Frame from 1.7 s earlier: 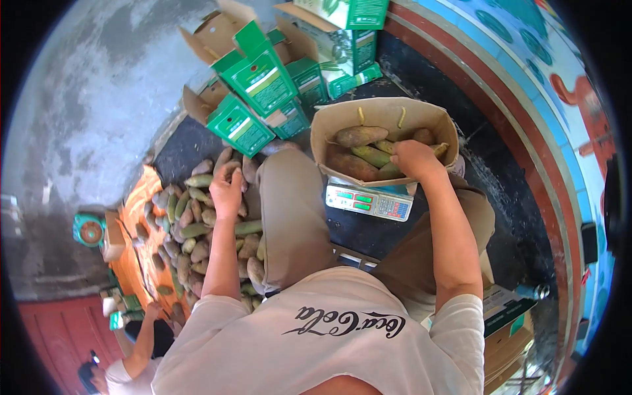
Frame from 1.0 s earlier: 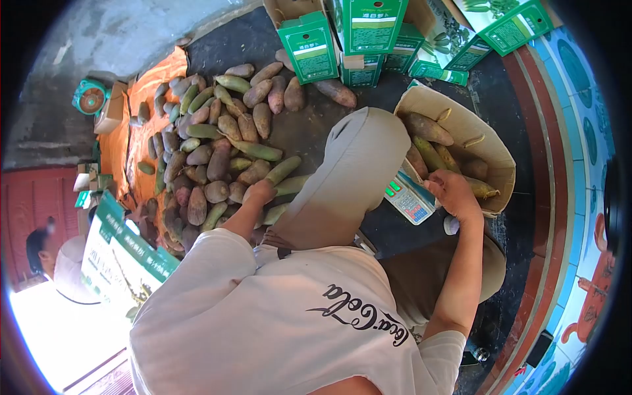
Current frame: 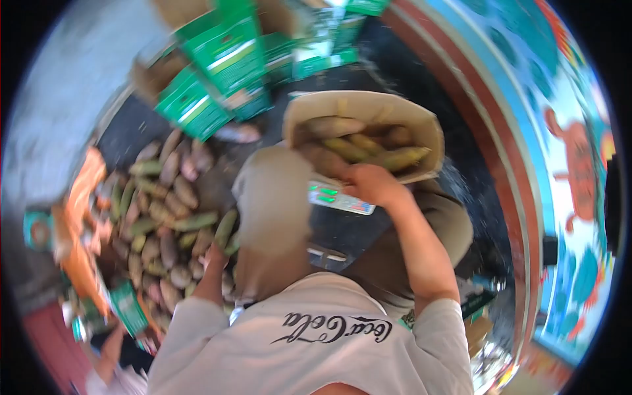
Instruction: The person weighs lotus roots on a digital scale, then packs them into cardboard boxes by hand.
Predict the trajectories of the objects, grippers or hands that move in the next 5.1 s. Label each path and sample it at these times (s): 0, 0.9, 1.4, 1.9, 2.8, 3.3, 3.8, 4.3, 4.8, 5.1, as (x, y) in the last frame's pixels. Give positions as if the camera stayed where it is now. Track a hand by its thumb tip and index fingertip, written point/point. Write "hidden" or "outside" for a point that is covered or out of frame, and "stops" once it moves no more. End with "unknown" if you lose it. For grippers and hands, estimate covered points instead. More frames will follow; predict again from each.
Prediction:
green root vegetable: (226, 228) (195, 221) (191, 222) (187, 170) (339, 149) stops
left hand: (226, 253)/(215, 242) (228, 242)/(218, 238) (226, 235)/(220, 235) (182, 198)/(188, 202) (252, 126)/(251, 104) (208, 220)/(205, 217) (227, 262)/(216, 248) (221, 253)/(213, 240) (250, 241)/(248, 223) (257, 233)/(253, 222)
right hand: (348, 191)/(348, 182) (343, 197)/(345, 187) (347, 191)/(346, 188) (346, 197)/(343, 193) (342, 197)/(340, 193) (340, 193)/(339, 189) (337, 191)/(337, 181) stops

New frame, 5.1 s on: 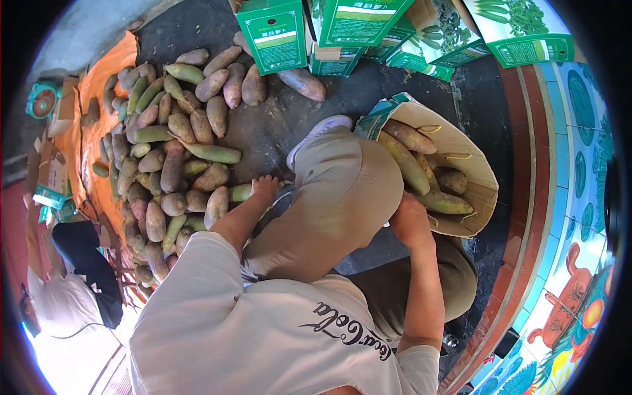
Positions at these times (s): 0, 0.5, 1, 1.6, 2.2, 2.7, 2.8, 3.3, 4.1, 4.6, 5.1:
long green root vegetable with thin tail: (250, 191) (247, 197) (216, 156) (338, 50) (425, 159) (428, 151) stops
large yellow-brown root vegetable: (444, 203) (444, 203) (444, 203) (444, 203) (444, 203) (444, 203) (444, 203) (444, 203) (432, 200) (439, 203) (439, 209)
left hand: (273, 193)/(274, 180) (274, 205)/(275, 197) (250, 171)/(241, 151) (311, 31)/(294, 9) (428, 167)/(418, 161) (462, 174)/(456, 167) (455, 140)/(450, 135) (426, 99)/(421, 104) (425, 111)/(424, 119) (432, 118)/(430, 123) (431, 116)/(426, 119)
right hand: (388, 209)/(392, 200) (390, 209)/(392, 200) (390, 208)/(391, 203) (390, 208)/(389, 201) (395, 223)/(393, 215) (393, 219)/(394, 211) (402, 214)/(405, 207) (460, 213)/(463, 206) (457, 206)/(458, 199) (468, 197)/(469, 190) (460, 200)/(463, 189)

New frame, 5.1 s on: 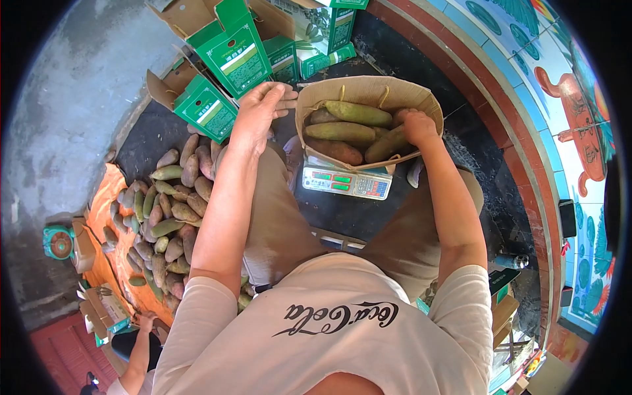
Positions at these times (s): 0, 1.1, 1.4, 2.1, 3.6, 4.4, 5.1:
long green root vegetable with thin tail: (359, 114) (359, 114) (359, 114) (359, 114) (347, 112) (360, 113) (371, 105)
right hand: (406, 126)/(402, 117) (419, 133)/(419, 133) (413, 135)/(414, 135) (407, 131)/(412, 135) (345, 115)/(340, 111) (338, 98)/(335, 99) (359, 69)/(350, 64)

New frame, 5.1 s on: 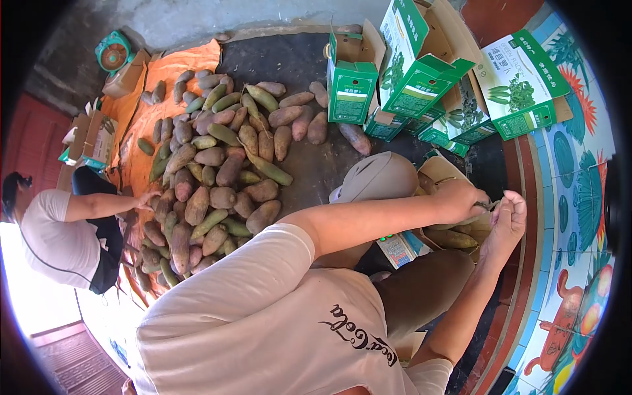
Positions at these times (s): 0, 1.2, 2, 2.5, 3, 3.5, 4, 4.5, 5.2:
long green root vegetable with thin tail: (474, 211) (261, 182) (314, 214) hidden hidden hidden hidden hidden hidden
green carton with lid flaps: (426, 391) (426, 391) (426, 391) (426, 391) (426, 391) outside stops
left hand: (480, 213)/(483, 203) (232, 175)/(219, 169) (357, 125)/(362, 122) (405, 152)/(408, 152) (429, 158)/(433, 148) (444, 181)/(450, 165) (443, 185)/(447, 168) (439, 182)/(443, 166) (430, 178)/(434, 164)
right hand: (506, 198)/(506, 192) (484, 255)/(491, 245) (475, 288)/(474, 286) (437, 296)/(436, 296) (386, 350)/(386, 350) (365, 364)/(364, 363) (359, 372)/(358, 372) (361, 366)/(362, 365) (407, 317)/(409, 316)

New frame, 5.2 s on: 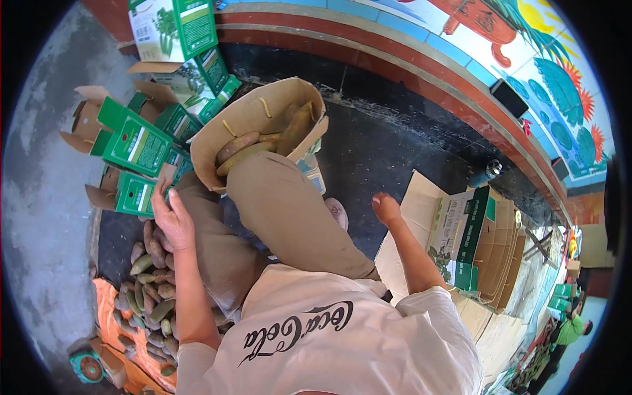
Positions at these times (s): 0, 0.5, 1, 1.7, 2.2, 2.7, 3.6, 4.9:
open cardboard box with yellow handles: (259, 132) (259, 134) (261, 132) (252, 126) (257, 127) (294, 130) (422, 253) (405, 257)
green carton with lid flaps: (464, 237) (464, 237) (464, 237) (464, 237) (464, 237) (464, 237) (464, 237) (345, 92)
left hand: (171, 190)/(163, 180) (216, 187)/(213, 171) (226, 186)/(229, 180) (234, 168)/(228, 166) (234, 166)/(226, 165) (245, 154)/(242, 150) (383, 175)/(388, 168) (195, 143)/(195, 142)
right hand: (374, 202)/(374, 198) (292, 164)/(292, 153) (282, 153)/(286, 143) (264, 112)/(272, 111) (257, 96)/(257, 89) (321, 103)/(326, 101) (451, 264)/(453, 263) (391, 147)/(384, 140)

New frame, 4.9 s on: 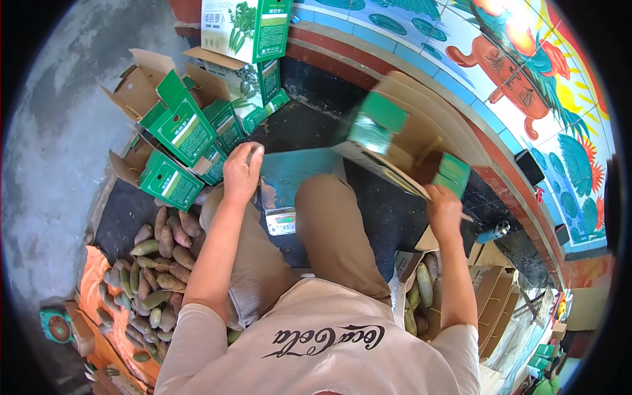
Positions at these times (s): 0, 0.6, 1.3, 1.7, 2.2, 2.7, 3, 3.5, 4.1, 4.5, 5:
green carton with lid flaps: (407, 143) (325, 141) (329, 148) (332, 150) (332, 147) (334, 150) (335, 152) (331, 154) (335, 153) (332, 151) (329, 149)
empty carton with torn rim: (486, 301) (486, 301) (482, 301) (479, 300) (472, 280) (455, 222) stops
empty carton with yellow handles: (506, 314) (506, 314) (506, 314) (506, 314) (506, 314) (506, 314) (506, 314) (495, 317) (492, 315) (483, 308) (464, 258)
left hand: (262, 150)/(260, 148) (271, 175)/(271, 164) (271, 174)/(272, 161) (277, 175)/(278, 161) (278, 175)/(278, 161) (277, 175)/(278, 162) (277, 174)/(278, 162) (272, 174)/(268, 162) (275, 177)/(273, 168) stops
right hand: (432, 199)/(428, 191) (374, 178)/(381, 161) (474, 320)/(485, 316) (463, 318)/(463, 318) (460, 297)/(463, 297) (467, 259)/(470, 255) (476, 289)/(484, 284) (475, 344)/(486, 345) (472, 342)/(471, 342) (463, 310)/(464, 311) (445, 228)/(442, 228)

